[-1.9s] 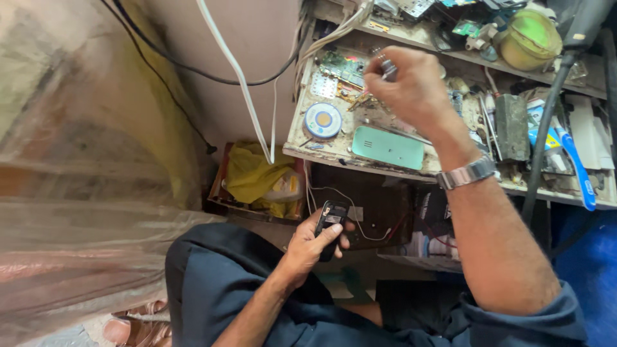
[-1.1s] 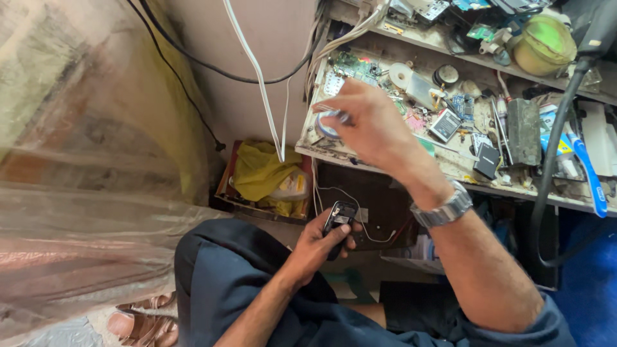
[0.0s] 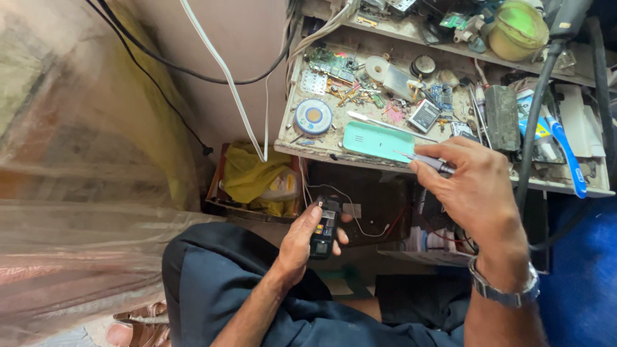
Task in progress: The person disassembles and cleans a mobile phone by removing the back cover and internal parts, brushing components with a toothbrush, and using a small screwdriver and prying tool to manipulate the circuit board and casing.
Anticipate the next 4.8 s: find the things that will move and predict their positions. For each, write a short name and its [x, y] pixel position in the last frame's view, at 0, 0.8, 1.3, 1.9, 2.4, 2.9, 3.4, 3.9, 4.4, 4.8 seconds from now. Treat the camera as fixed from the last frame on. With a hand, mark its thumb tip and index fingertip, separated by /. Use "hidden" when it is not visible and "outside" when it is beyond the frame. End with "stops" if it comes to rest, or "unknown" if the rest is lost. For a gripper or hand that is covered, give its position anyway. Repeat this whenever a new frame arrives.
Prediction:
small silver screwdriver: [431, 163] [357, 227] [360, 233] [365, 234] [367, 235] [356, 240] [352, 243] [350, 245] stops
left hand: [316, 208]/[339, 207] [329, 222]/[342, 210] [328, 219]/[337, 217] [330, 220]/[340, 219] [335, 224]/[343, 221] [334, 238]/[327, 192] [336, 243]/[329, 193] [331, 246]/[328, 193] [327, 244]/[330, 193] [327, 243]/[328, 192]
right hand: [415, 164]/[419, 148] [359, 231]/[354, 221] [352, 235]/[349, 225] [357, 238]/[358, 223] [358, 239]/[360, 223] [348, 242]/[353, 229] [345, 244]/[348, 233] [341, 249]/[343, 235] stops

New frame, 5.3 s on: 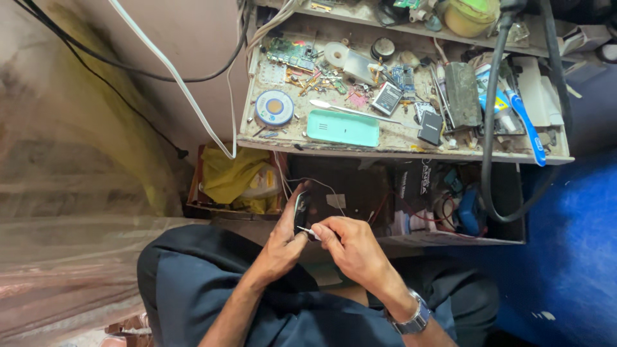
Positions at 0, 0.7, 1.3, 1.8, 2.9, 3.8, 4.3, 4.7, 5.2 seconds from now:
black mobile phone body: [303, 214] [304, 214] [304, 214] [299, 213] [299, 226] [309, 225] [307, 231] [307, 227] [307, 225]
small silver screwdriver: [315, 233] [316, 233] [321, 236] [328, 235] [372, 185] [349, 241] [349, 233] stops
left hand: [306, 234]/[301, 186] [303, 235]/[300, 185] [304, 235]/[299, 186] [303, 229]/[295, 181] [300, 212]/[286, 179] [323, 233]/[327, 219] [307, 217]/[290, 184] stops
right hand: [314, 228]/[315, 229] [315, 229]/[315, 231] [314, 237]/[318, 233] [318, 240]/[320, 232] [355, 189]/[351, 192] [335, 227]/[331, 232] [336, 223]/[334, 231] [327, 228]/[323, 226] [323, 229]/[322, 227]

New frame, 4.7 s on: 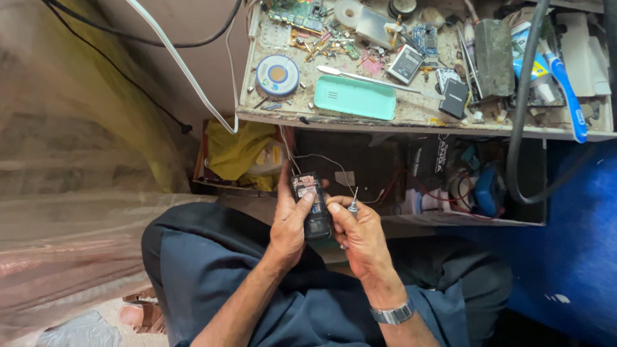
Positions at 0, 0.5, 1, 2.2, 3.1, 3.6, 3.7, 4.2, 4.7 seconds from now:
black mobile phone body: [311, 206] [312, 204] [313, 206] [305, 196] [306, 194] [313, 200] [313, 203] [310, 200] [310, 198]
small silver screwdriver: [351, 216] [353, 214] [349, 217] [345, 217] [342, 215] [337, 212] [335, 212] [342, 216] [340, 213]
left hand: [310, 194]/[289, 160] [314, 198]/[289, 162] [315, 199]/[296, 163] [306, 193]/[310, 175] [315, 198]/[315, 180] [321, 203]/[316, 182] [317, 207]/[316, 184] [318, 201]/[314, 180] [319, 201]/[315, 180]
right hand: [333, 207]/[328, 205] [328, 208]/[327, 206] [331, 209]/[332, 211] [335, 218]/[342, 204] [332, 214]/[337, 202] [336, 215]/[340, 211] [339, 210]/[338, 211] [331, 215]/[329, 207] [333, 211]/[331, 210]

